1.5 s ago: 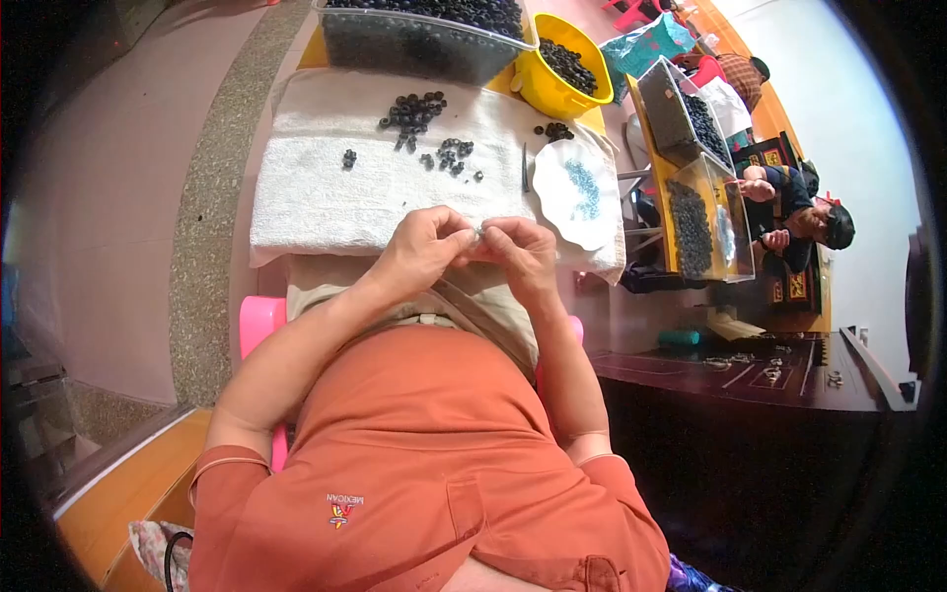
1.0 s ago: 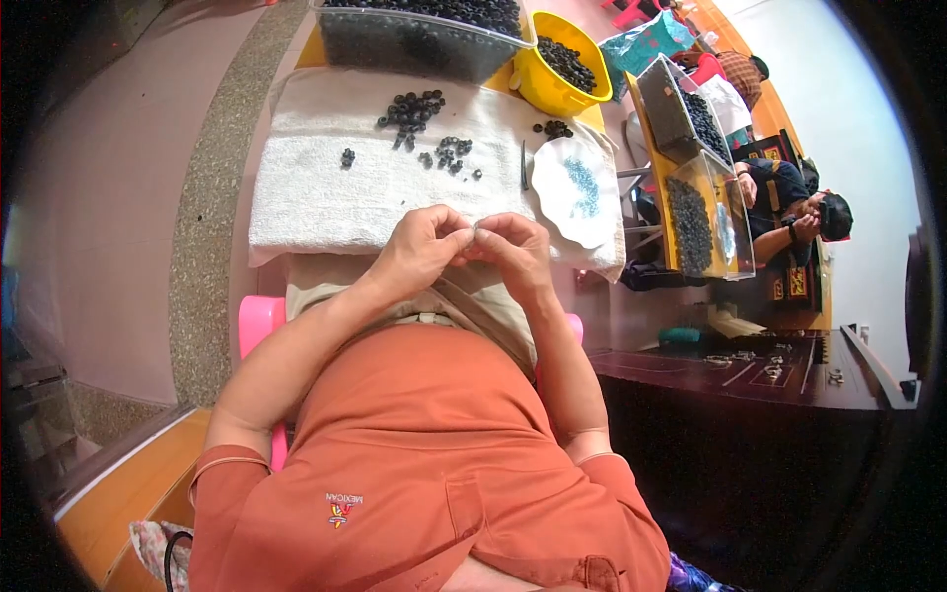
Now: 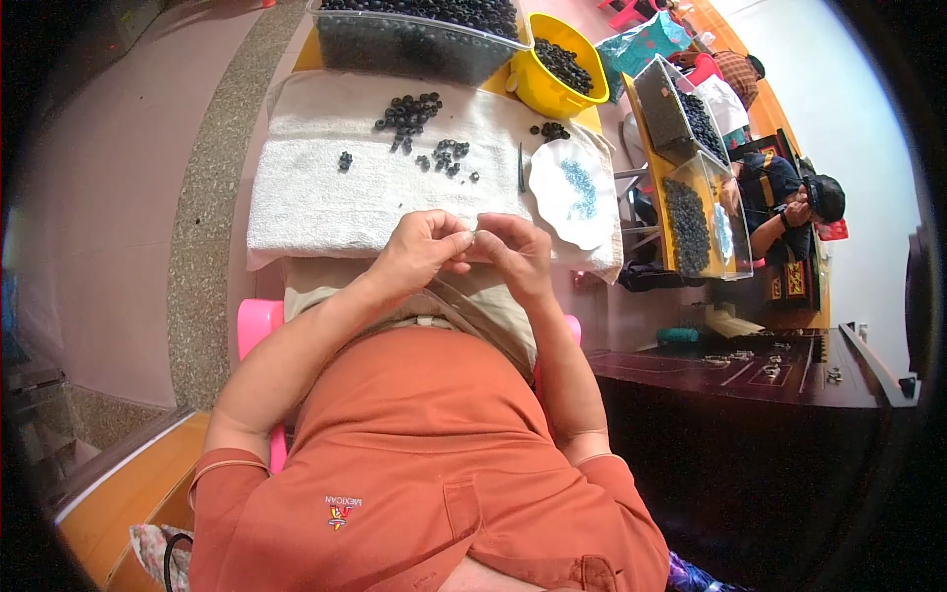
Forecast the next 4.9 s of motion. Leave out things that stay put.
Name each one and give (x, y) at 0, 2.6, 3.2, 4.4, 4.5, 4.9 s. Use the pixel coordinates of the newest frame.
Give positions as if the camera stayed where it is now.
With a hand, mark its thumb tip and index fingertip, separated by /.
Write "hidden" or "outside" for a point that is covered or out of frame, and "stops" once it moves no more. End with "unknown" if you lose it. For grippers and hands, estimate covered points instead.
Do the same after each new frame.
round black plastic cap: hidden hidden (471, 226) (476, 238) stops
left hand: (470, 233)/(472, 240) (468, 231)/(466, 235) (470, 230)/(472, 236) (472, 243)/(470, 233) (473, 246)/(471, 236) (474, 252)/(472, 243)
right hand: (483, 235)/(479, 225) (569, 208)/(571, 196) (479, 241)/(472, 227) (487, 238)/(481, 236) (486, 241)/(481, 239) (486, 248)/(480, 246)

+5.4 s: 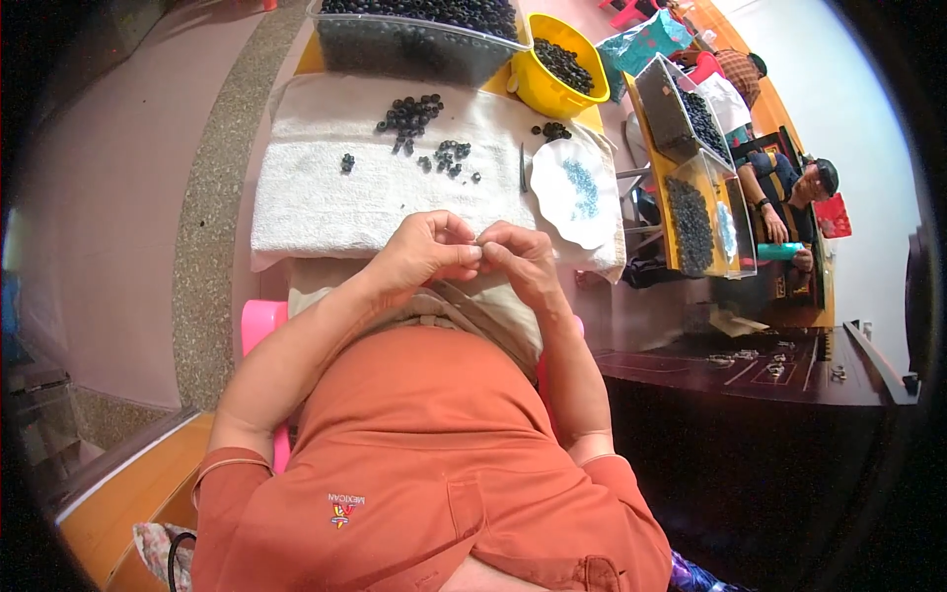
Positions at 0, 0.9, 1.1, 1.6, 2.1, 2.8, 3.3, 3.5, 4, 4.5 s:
small black plastic insert: (475, 178) (475, 178) (475, 178) (480, 183) (483, 187) (488, 188) (485, 193) (478, 194) (477, 202) (465, 216)
left hand: (477, 250)/(474, 242) (470, 232)/(469, 224) (470, 231)/(470, 224) (467, 228)/(467, 223) stops
right hand: (488, 247)/(480, 245) (499, 193)/(495, 184) (491, 177)/(489, 169) (488, 187)/(488, 176) (486, 191)/(485, 180) (500, 186)/(489, 181) (493, 192)/(491, 186) (485, 199)/(487, 192) (487, 202)/(486, 191) (475, 220)/(474, 212)

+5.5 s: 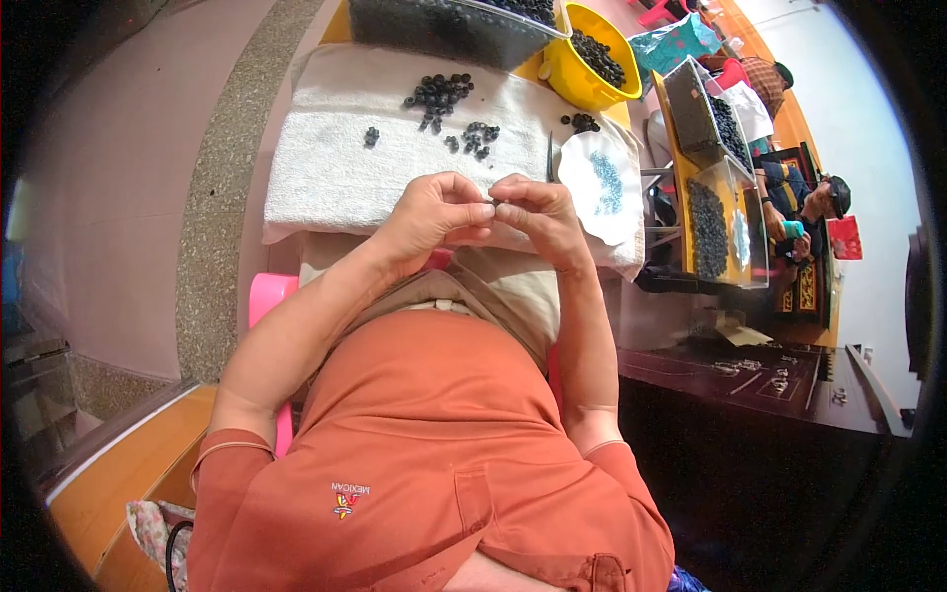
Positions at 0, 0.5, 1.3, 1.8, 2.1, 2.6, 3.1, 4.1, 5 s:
small black plastic insert: (496, 201) (486, 193) hidden hidden hidden (485, 191) (489, 190) (608, 135) hidden
round black plastic cap: (491, 203) (483, 193) hidden hidden hidden (485, 191) (489, 190) (608, 135) hidden
left hand: (488, 209)/(481, 205) (480, 198)/(474, 191) (470, 190)/(460, 181) (475, 190)/(471, 183) (476, 189)/(480, 185) (473, 187)/(480, 187) (472, 184)/(481, 188) (484, 199)/(483, 198) (467, 191)/(469, 187)
right hand: (498, 213)/(491, 199) (488, 216)/(484, 187) (468, 210)/(473, 178) (479, 202)/(486, 180) (483, 198)/(487, 181) (484, 199)/(492, 181) (486, 198)/(494, 181) (596, 141)/(612, 124) (615, 78)/(597, 66)

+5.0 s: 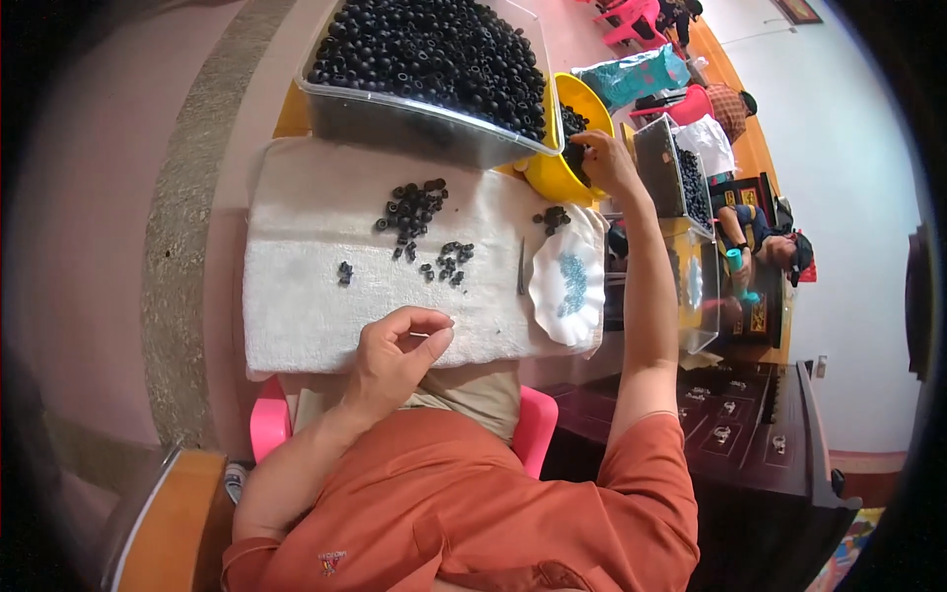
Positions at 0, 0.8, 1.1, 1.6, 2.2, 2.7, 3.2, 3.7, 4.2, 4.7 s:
round black plastic cap: hidden hidden hidden hidden hidden (426, 280) (447, 321) (448, 324) (450, 330) (452, 335)
left hand: (447, 336)/(446, 325) (445, 343)/(449, 333) (447, 342)/(449, 331) (456, 346)/(457, 335) (458, 344)/(457, 332) (423, 309)/(422, 296) (445, 331)/(444, 319) (445, 334)/(445, 323) (438, 326)/(436, 318) (446, 336)/(444, 331)
right hand: (591, 157)/(574, 142) (594, 163)/(594, 148) (504, 256)/(498, 243) (465, 252)/(461, 240) (396, 226)/(382, 213) (432, 291)/(428, 272) (453, 343)/(453, 323) (461, 339)/(455, 329) (451, 340)/(448, 323) (454, 344)/(454, 328)

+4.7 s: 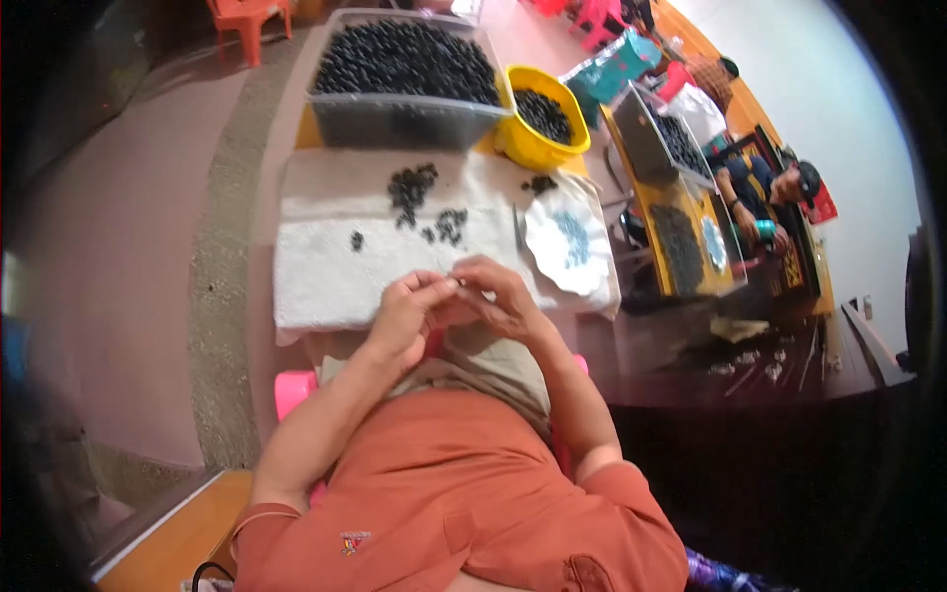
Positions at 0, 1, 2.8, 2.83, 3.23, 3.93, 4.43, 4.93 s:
round black plastic cap: (456, 281) (458, 286) (474, 285) (473, 285) (477, 292) (477, 288) (482, 289) (471, 286)
tiny translucent blue disc: hidden hidden (500, 279) (496, 283) (479, 293) (481, 290) (482, 288) hidden
left hand: (449, 281)/(448, 278) (451, 286)/(450, 278) (466, 292)/(469, 287) (467, 292)/(471, 288) (467, 294)/(469, 292) (466, 291)/(471, 289) (471, 294)/(477, 289) (467, 292)/(469, 287)
right hand: (461, 292)/(456, 274) (564, 259)/(562, 250) (503, 290)/(505, 276) (499, 292)/(500, 278) (480, 307)/(481, 294) (481, 303)/(477, 290) (486, 296)/(482, 286) (479, 306)/(474, 287)

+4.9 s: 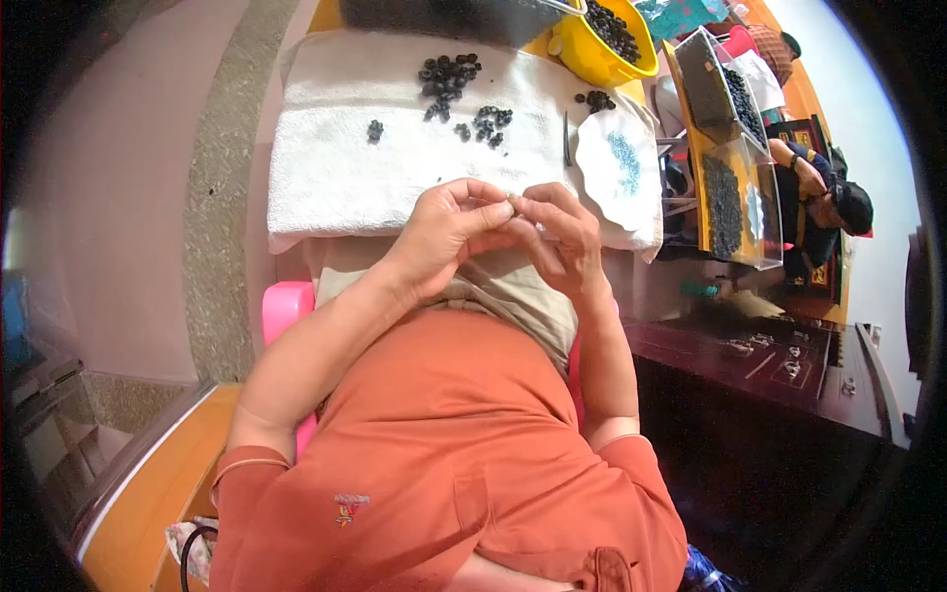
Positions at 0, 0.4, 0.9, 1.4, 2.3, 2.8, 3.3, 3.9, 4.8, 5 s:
small black plastic insert: hidden hidden hidden hidden hidden (527, 151) (533, 153) (525, 163) (511, 179) (507, 183)
left hand: (506, 206)/(508, 200) (504, 201)/(503, 194) (494, 193)/(491, 187) (496, 193)/(493, 188) (493, 192)/(490, 186) (493, 191)/(488, 187) (490, 190)/(487, 186) (487, 187)/(485, 185) (493, 188)/(490, 185) (496, 190)/(494, 187)
right hand: (517, 224)/(516, 202) (512, 220)/(513, 195) (510, 150)/(511, 135) (511, 144)/(508, 138) (535, 148)/(528, 137) (530, 152)/(524, 144) (542, 147)/(530, 141) (529, 171)/(529, 168) (518, 189)/(518, 174) (513, 192)/(512, 180)

